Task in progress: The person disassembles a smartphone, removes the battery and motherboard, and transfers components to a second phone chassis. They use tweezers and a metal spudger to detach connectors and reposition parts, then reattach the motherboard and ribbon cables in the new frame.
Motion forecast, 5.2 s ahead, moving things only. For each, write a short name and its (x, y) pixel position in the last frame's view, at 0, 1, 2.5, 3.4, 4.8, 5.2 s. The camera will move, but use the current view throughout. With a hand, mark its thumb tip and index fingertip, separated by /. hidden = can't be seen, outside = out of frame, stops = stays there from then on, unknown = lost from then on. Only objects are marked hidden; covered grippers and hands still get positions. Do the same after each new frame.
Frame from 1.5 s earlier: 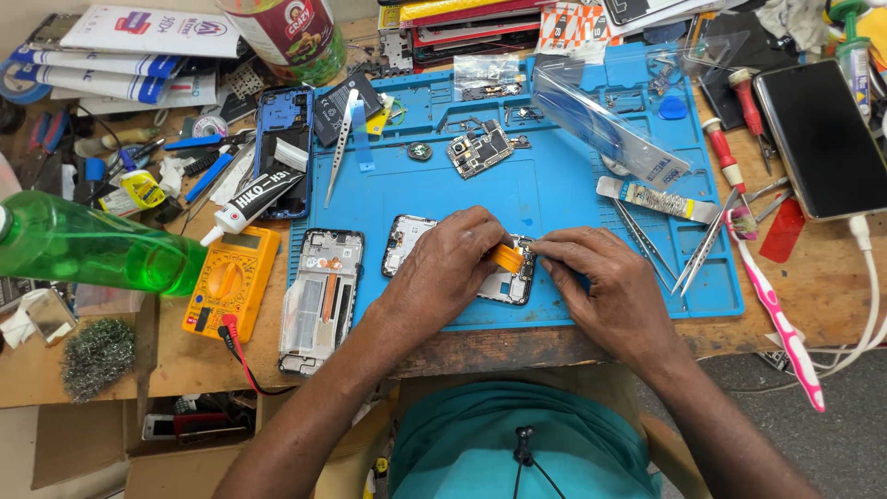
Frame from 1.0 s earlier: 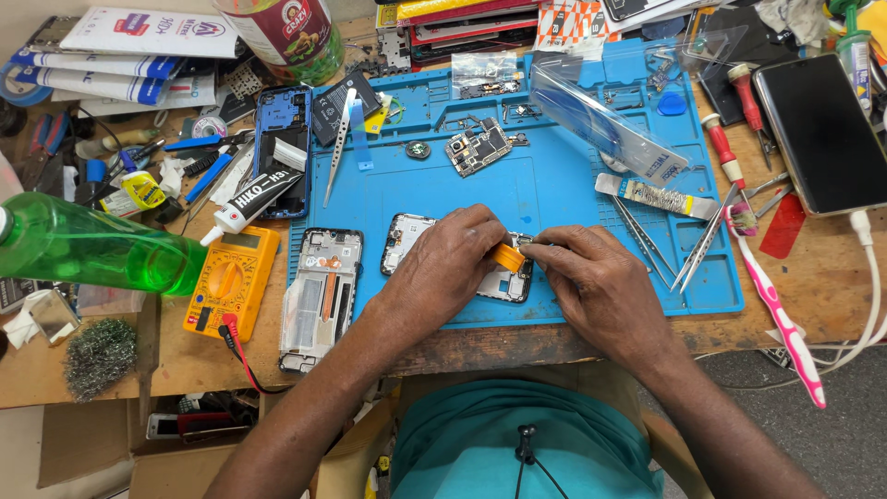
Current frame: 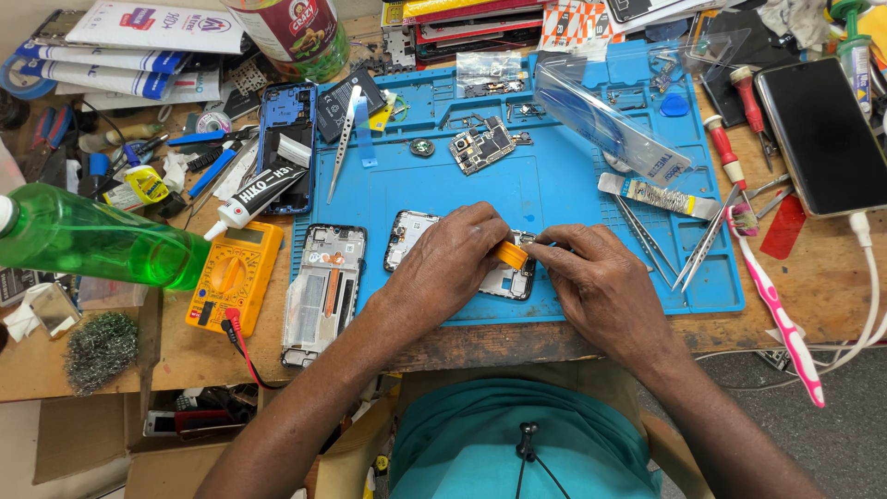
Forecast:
phone chassis with orange ribbon cable: (459, 255) (459, 256) (486, 271) (464, 261) (481, 269) (481, 269)
left hand: (502, 260)/(503, 241) (505, 266)/(505, 241) (463, 253)/(460, 231) (367, 274)/(367, 241) (413, 296)/(377, 241) (409, 298)/(378, 238)
right hand: (548, 270)/(530, 248) (557, 282)/(530, 259) (485, 274)/(488, 240) (490, 264)/(483, 219) (493, 156)/(493, 101) (500, 156)/(489, 114)

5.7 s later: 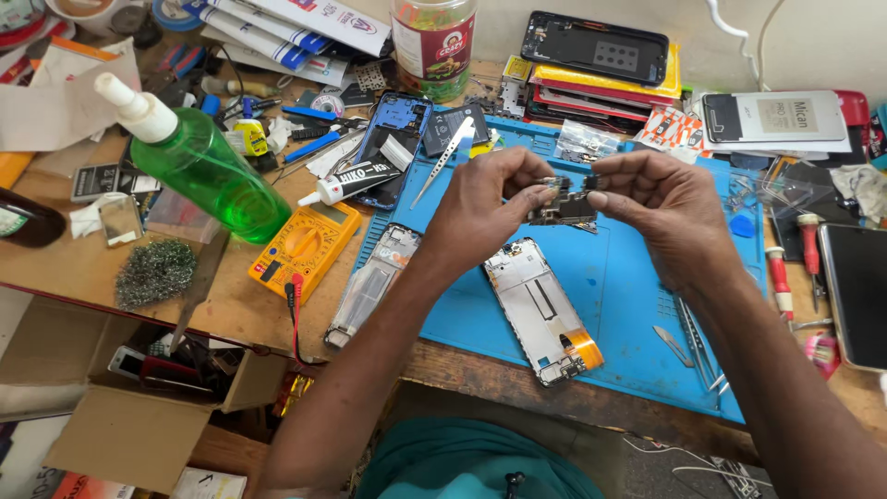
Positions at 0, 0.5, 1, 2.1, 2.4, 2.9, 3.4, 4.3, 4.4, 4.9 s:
black phone motherboard: (564, 202) (537, 188) (529, 254) (515, 269) (515, 270) (514, 273) (521, 268) (525, 270) (529, 265) (540, 254)
silver metal tweezers: (697, 344) (697, 344) (697, 344) (697, 344) (697, 344) (697, 344) (697, 344) (697, 344) (697, 344) (697, 316)
left hand: (552, 193)/(546, 182) (502, 179)/(513, 171) (470, 281)/(476, 247) (481, 319)/(487, 284) (478, 320)/(485, 289) (482, 321)/(488, 289) (509, 304)/(517, 259) (522, 293)/(523, 225) (526, 292)/(530, 220) (557, 259)/(556, 229)
right hand: (597, 204)/(596, 173) (570, 185)/(567, 161) (557, 244)/(551, 223) (539, 261)/(535, 239) (536, 262)/(537, 244) (533, 269)/(535, 251) (582, 256)/(581, 244) (580, 325)/(580, 288) (574, 316)/(575, 276) (680, 311)/(678, 288)

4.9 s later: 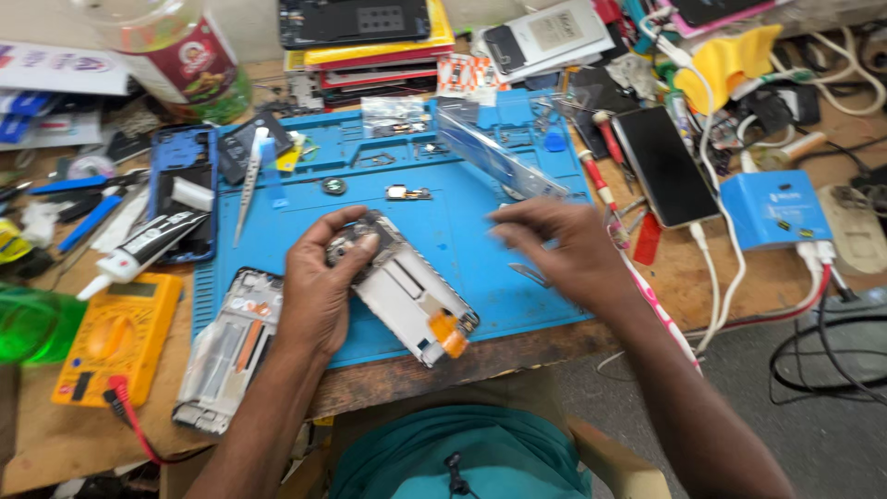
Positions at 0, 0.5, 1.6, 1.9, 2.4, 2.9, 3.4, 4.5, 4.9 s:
phone chassis with orange ribbon cable: (403, 288) (403, 297) (406, 301) (405, 300) (404, 300) (405, 300) (414, 299) (435, 305) (437, 307)
black phone motherboard: (360, 243) (354, 257) (358, 260) (358, 260) (357, 259) (359, 258) (371, 256) (399, 259) (400, 262)
silver metal tweezers: (523, 231) (509, 209) (452, 203) (450, 203) (449, 200) (460, 193) (464, 251) hidden hidden
left hand: (374, 241)/(367, 211) (372, 257)/(361, 215) (393, 282)/(369, 223) (392, 282)/(368, 223) (391, 279)/(367, 222) (381, 264)/(372, 223) (390, 269)/(372, 229) (383, 270)/(390, 231) (387, 275)/(392, 236)
right hand: (496, 239)/(490, 219) (519, 241)/(510, 207) (439, 220)/(450, 184) (437, 221)/(448, 184) (437, 214)/(448, 181) (452, 202)/(463, 170) (460, 244)/(463, 225) (412, 228)/(407, 219) (398, 241)/(397, 232)

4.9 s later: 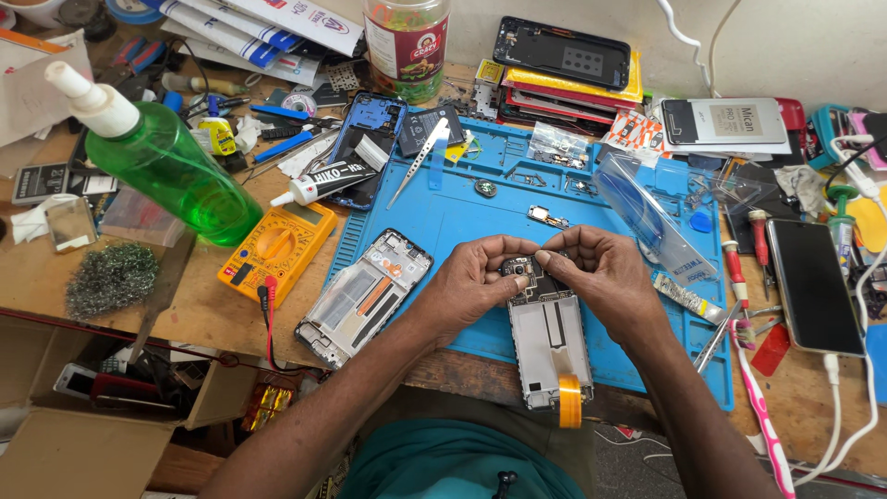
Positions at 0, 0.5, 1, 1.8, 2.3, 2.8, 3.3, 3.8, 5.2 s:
phone chassis with orange ribbon cable: (547, 333) (547, 335) (549, 323) (551, 319) stops
black phone motherboard: (536, 279) (538, 279) (537, 268) (540, 264) (541, 262) (542, 260) (538, 264) stops
silver metal tweezers: hidden hidden hidden hidden hidden hidden (587, 275) (616, 291) (644, 281)
left hand: (525, 284)/(538, 253) (527, 287)/(544, 258) (513, 258)/(532, 247) (514, 262)/(532, 246) (504, 270)/(534, 242) (518, 274)/(535, 242) (513, 268)/(527, 239) (511, 269)/(524, 238) (507, 264)/(522, 240)
right hand: (542, 259)/(540, 252) (538, 264)/(539, 257) (554, 272)/(548, 245) (554, 264)/(549, 240) (553, 269)/(551, 233) (559, 279)/(566, 224) (581, 282)/(586, 233) (634, 318)/(629, 279) (594, 282)/(610, 274)

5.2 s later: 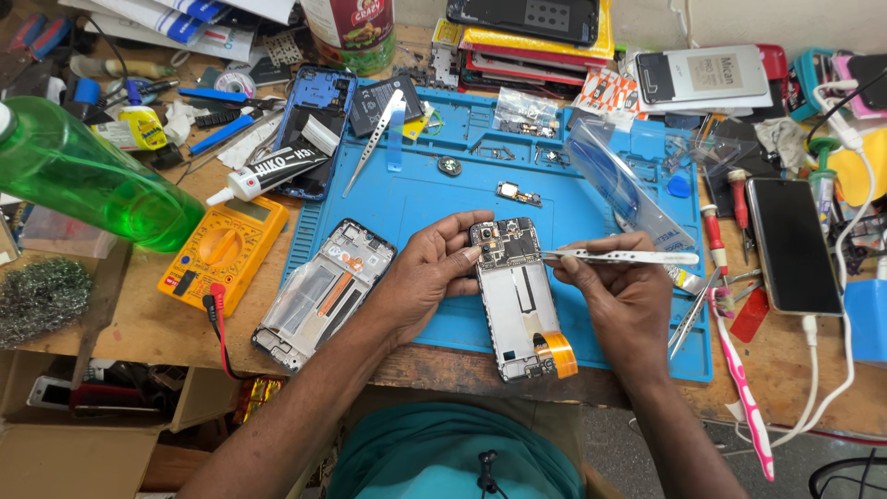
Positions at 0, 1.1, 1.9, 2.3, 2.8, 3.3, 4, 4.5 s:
silver metal tweezers: (622, 256) (618, 243) (595, 263) stops
silver metal tweezers: (692, 315) (692, 315) (735, 317) (707, 312) (666, 269) (606, 259) (627, 272) (651, 281)
right hand: (570, 260)/(586, 250) (576, 248)/(592, 232) (696, 315)/(732, 298) (701, 343)/(727, 292) (622, 279)/(647, 261) (572, 268)/(601, 251) (584, 274)/(610, 265) (606, 268)/(638, 264)

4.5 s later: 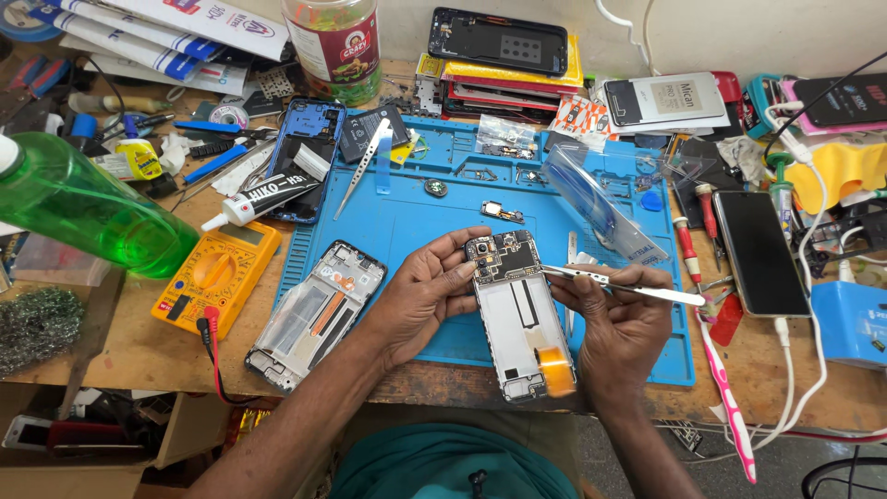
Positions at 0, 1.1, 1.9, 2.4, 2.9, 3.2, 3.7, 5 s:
phone chassis with orange ribbon cable: (520, 316) (523, 326) (519, 335) (518, 336) (512, 338) (513, 335) (509, 330) (518, 341)
black phone motherboard: (503, 258) (516, 267) (519, 279) (515, 279) (510, 280) (511, 277) (505, 271) (514, 283)
silver metal tweezers: (624, 286) (601, 254) (590, 260) (572, 258) (565, 254) (567, 253) (557, 256) (570, 265)
left hand: (474, 262)/(490, 231) (486, 271)/(506, 239) (486, 279)/(510, 251) (485, 270)/(509, 255) (478, 258)/(504, 258) (478, 255)/(504, 255) (479, 263)/(498, 253) (480, 262)/(511, 264)
right hand: (585, 277)/(614, 272) (569, 252)/(556, 247) (552, 273)/(548, 258) (542, 265)/(537, 268) (538, 263)/(527, 265) (539, 261)/(531, 268) (532, 271)/(533, 279) (534, 272)/(532, 283)

